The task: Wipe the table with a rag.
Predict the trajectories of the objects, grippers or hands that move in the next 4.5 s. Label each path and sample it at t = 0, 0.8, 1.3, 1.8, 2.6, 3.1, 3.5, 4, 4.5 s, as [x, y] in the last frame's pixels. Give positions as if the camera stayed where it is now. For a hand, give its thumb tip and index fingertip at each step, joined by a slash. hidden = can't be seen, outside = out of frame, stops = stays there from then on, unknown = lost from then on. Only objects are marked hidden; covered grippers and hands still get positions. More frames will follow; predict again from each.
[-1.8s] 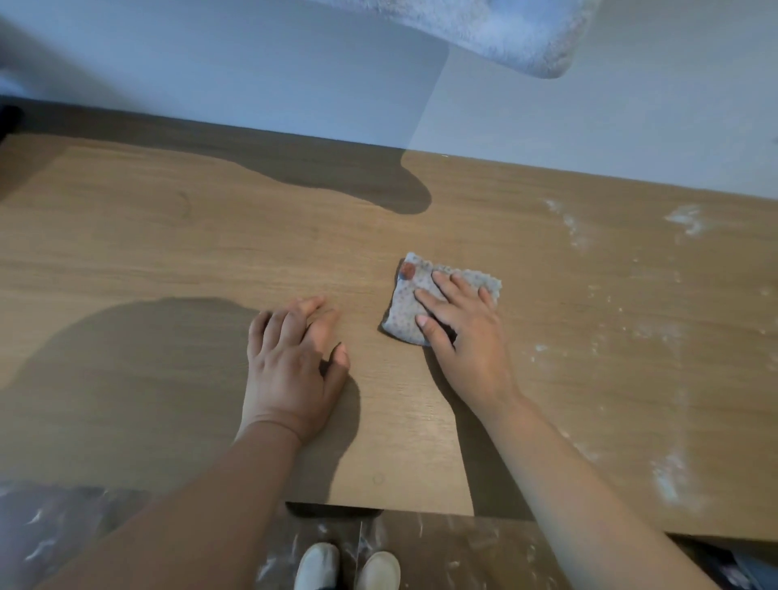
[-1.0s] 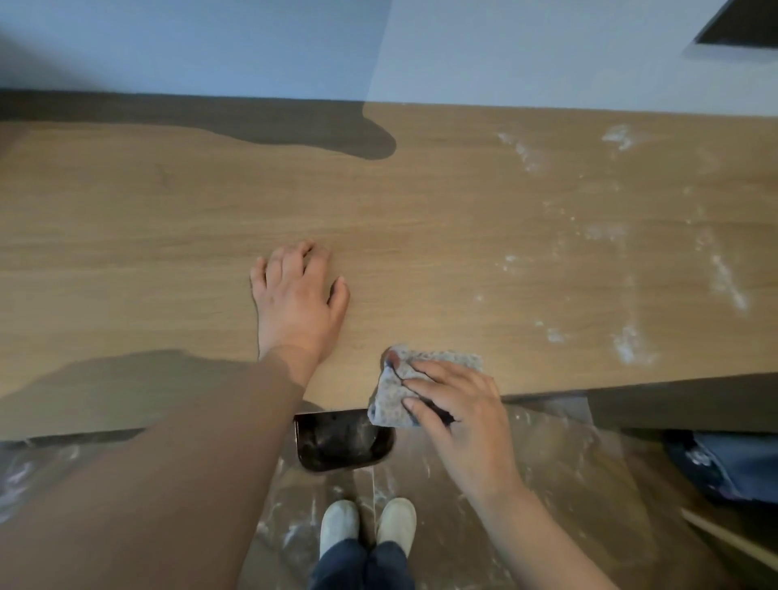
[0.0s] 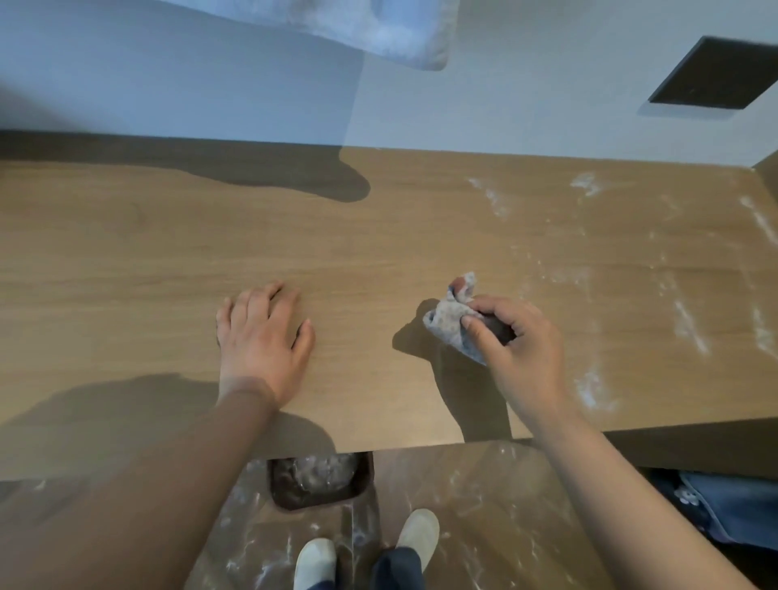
small gray speckled rag: [458, 321] [437, 169] [415, 172] [431, 251] [444, 402] [448, 473] [484, 386] [481, 211] [460, 152]
left hand: [305, 319]/[290, 295] [360, 291]/[347, 267] [362, 288]/[345, 269] [361, 291]/[347, 264] [369, 285]/[350, 261] [369, 283]/[349, 259] [368, 286]/[348, 261] [381, 293]/[366, 266] [382, 295]/[369, 267]
right hand: [468, 321]/[462, 307] [445, 164]/[439, 156] [415, 179]/[408, 161] [422, 254]/[418, 241] [433, 412]/[433, 386] [450, 482]/[445, 453] [489, 390]/[488, 364] [492, 212]/[486, 191] [466, 151]/[458, 132]

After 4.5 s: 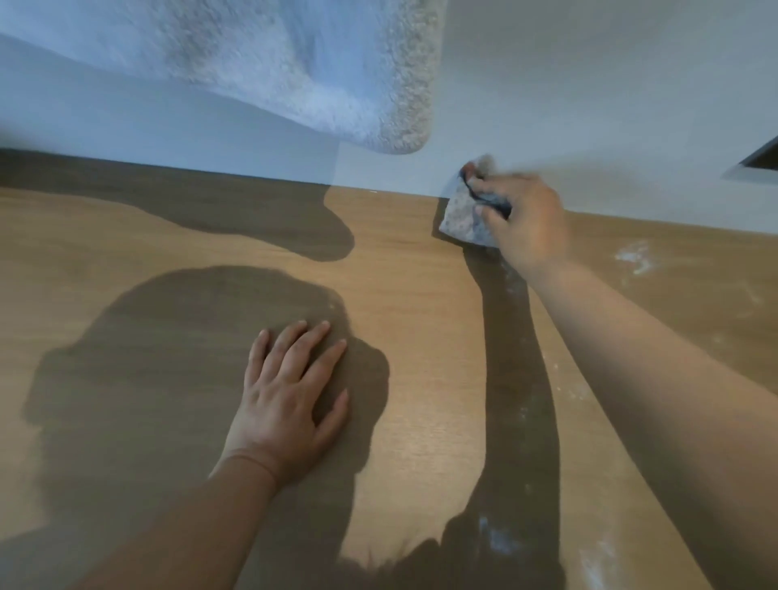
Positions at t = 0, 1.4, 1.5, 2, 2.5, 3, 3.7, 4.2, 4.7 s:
small gray speckled rag: [472, 208] [474, 462] [473, 490] outside outside [577, 458] [538, 223] [498, 223] [513, 299]
left hand: [344, 393]/[338, 347] [342, 394]/[336, 343] [343, 391]/[335, 344] [344, 383]/[337, 337] [405, 435]/[397, 398] [421, 393]/[402, 360] [420, 388]/[403, 348] stops
right hand: [478, 209]/[473, 183] [457, 470]/[461, 436] [454, 499]/[460, 464] outside outside [589, 454]/[587, 444] [551, 213]/[562, 235] [501, 222]/[494, 210] [506, 307]/[500, 288]

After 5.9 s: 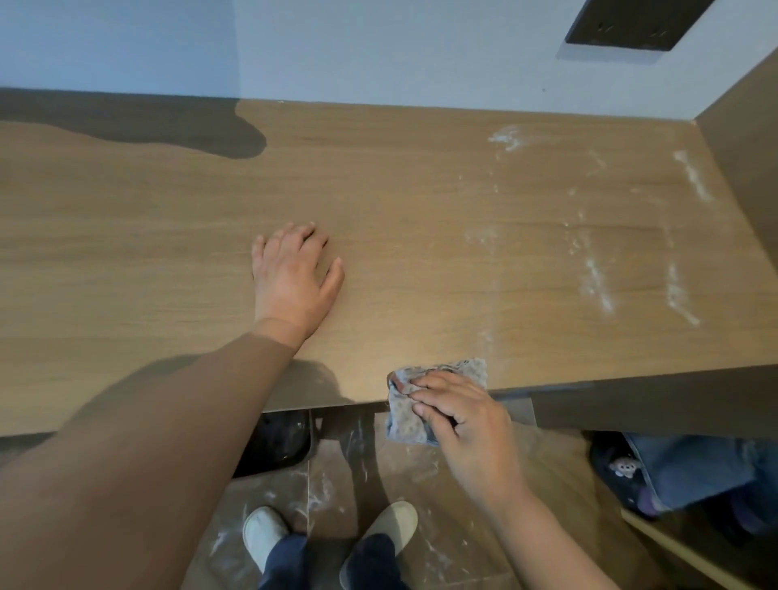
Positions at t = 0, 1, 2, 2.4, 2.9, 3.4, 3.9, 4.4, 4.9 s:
small gray speckled rag: [427, 399] [518, 323] [477, 116] [445, 112] [444, 155] [460, 243] [470, 367] [502, 381] [534, 201]
left hand: [337, 257]/[322, 243] [402, 286]/[392, 263] [415, 241]/[394, 221] [411, 244]/[393, 222] [409, 241]/[392, 221] [404, 240]/[392, 219] [415, 243]/[394, 214] stops
right hand: [420, 403]/[407, 389] [529, 319]/[522, 301] [488, 107]/[479, 98] [450, 103]/[442, 100] [446, 152]/[438, 143] [451, 243]/[443, 231] [463, 366]/[452, 353] [507, 377]/[502, 357] [545, 193]/[537, 179]

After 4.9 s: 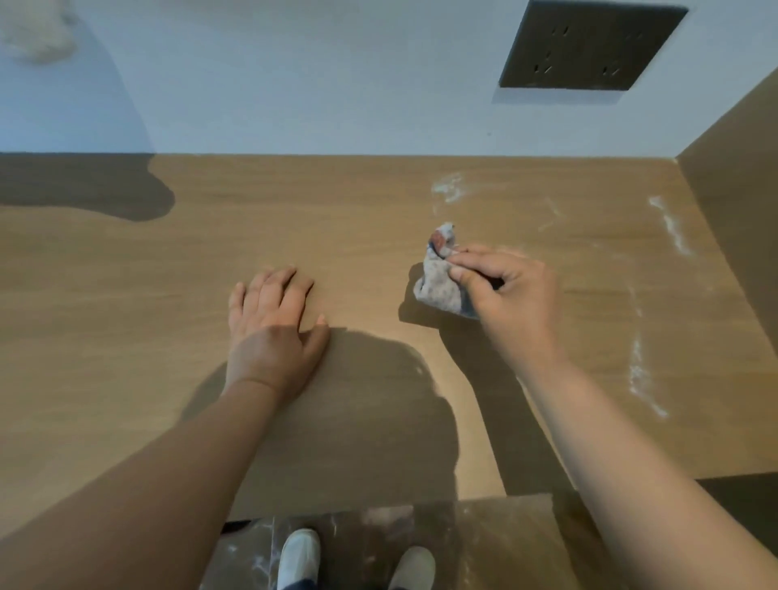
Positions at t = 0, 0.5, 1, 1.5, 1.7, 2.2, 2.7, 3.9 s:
small gray speckled rag: [445, 279] [429, 179] [423, 172] [426, 223] [428, 257] [421, 392] [398, 517] [510, 325]
left hand: [322, 318]/[306, 284] [321, 314]/[305, 286] [319, 314]/[307, 284] [320, 313]/[305, 282] [321, 312]/[305, 280] [322, 314]/[305, 288] [289, 396]/[284, 363] [392, 367]/[380, 345]
right hand: [457, 270]/[447, 253] [434, 169]/[427, 158] [428, 168]/[421, 159] [422, 223]/[414, 211] [422, 257]/[413, 244] [412, 389]/[400, 376] [391, 514]/[374, 502] [516, 313]/[510, 292]

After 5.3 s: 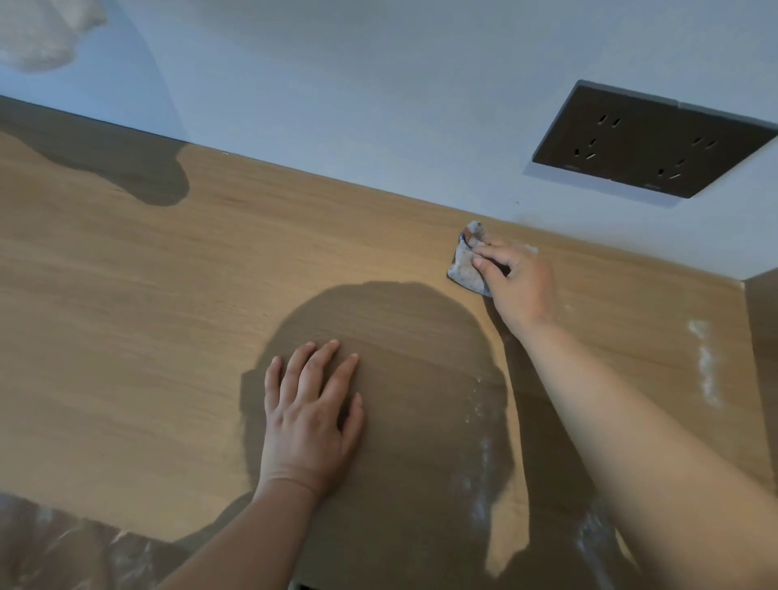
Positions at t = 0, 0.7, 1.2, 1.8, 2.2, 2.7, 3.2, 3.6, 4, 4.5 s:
small gray speckled rag: [478, 260] [446, 401] [415, 528] outside [464, 581] [544, 402] [537, 260] [520, 246] [512, 326] [480, 512]
left hand: [353, 394]/[348, 360] [356, 398]/[350, 360] [352, 404]/[347, 360] [297, 523]/[300, 467] [347, 478]/[345, 442] [411, 434]/[391, 391] [407, 428]/[391, 388] [403, 427]/[390, 387] [405, 428]/[390, 387] [400, 423]/[391, 387]
right hand: [478, 258]/[471, 245] [442, 399]/[433, 385] [404, 522]/[397, 503] outside [479, 569]/[477, 550] [559, 393]/[554, 373] [548, 252]/[542, 236] [518, 253]/[515, 234] [509, 337]/[501, 313] [476, 514]/[465, 492]

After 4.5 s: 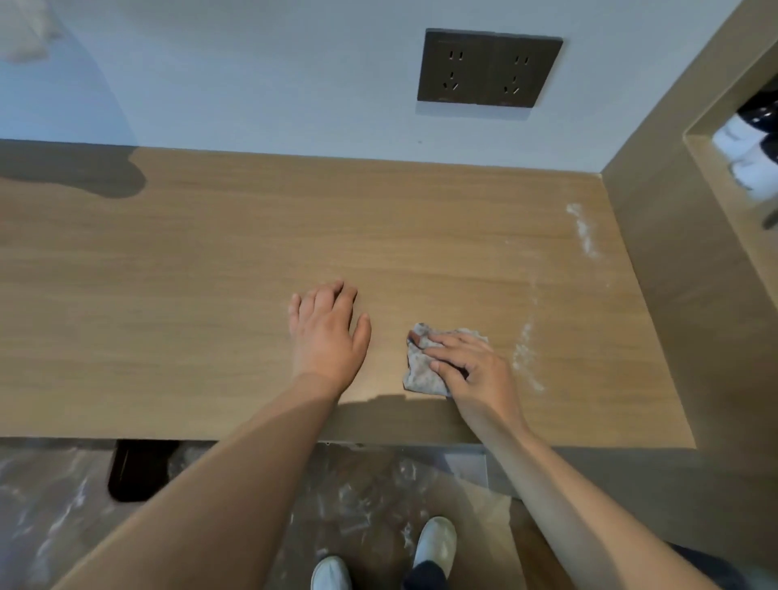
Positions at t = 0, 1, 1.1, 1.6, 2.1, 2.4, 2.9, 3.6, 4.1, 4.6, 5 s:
small gray speckled rag: [435, 359] [479, 239] [480, 217] [468, 166] [468, 190] [476, 231] [471, 319] [403, 490] [500, 352] [537, 234] [511, 185]
left hand: [361, 313]/[350, 295] [389, 294]/[377, 276] [395, 288]/[382, 271] [396, 282]/[382, 263] [394, 283]/[382, 263] [396, 283]/[384, 263] [379, 313]/[371, 296] [328, 418]/[323, 388] [382, 376]/[379, 347] [436, 316]/[423, 293] [435, 311]/[423, 291]
right hand: [433, 362]/[421, 348] [490, 237]/[486, 221] [490, 214]/[486, 201] [475, 166]/[467, 152] [472, 191]/[463, 179] [478, 236]/[467, 224] [471, 323]/[461, 306] [418, 487]/[398, 470] [517, 352]/[511, 329] [551, 228]/[541, 213] [522, 177]/[512, 166]

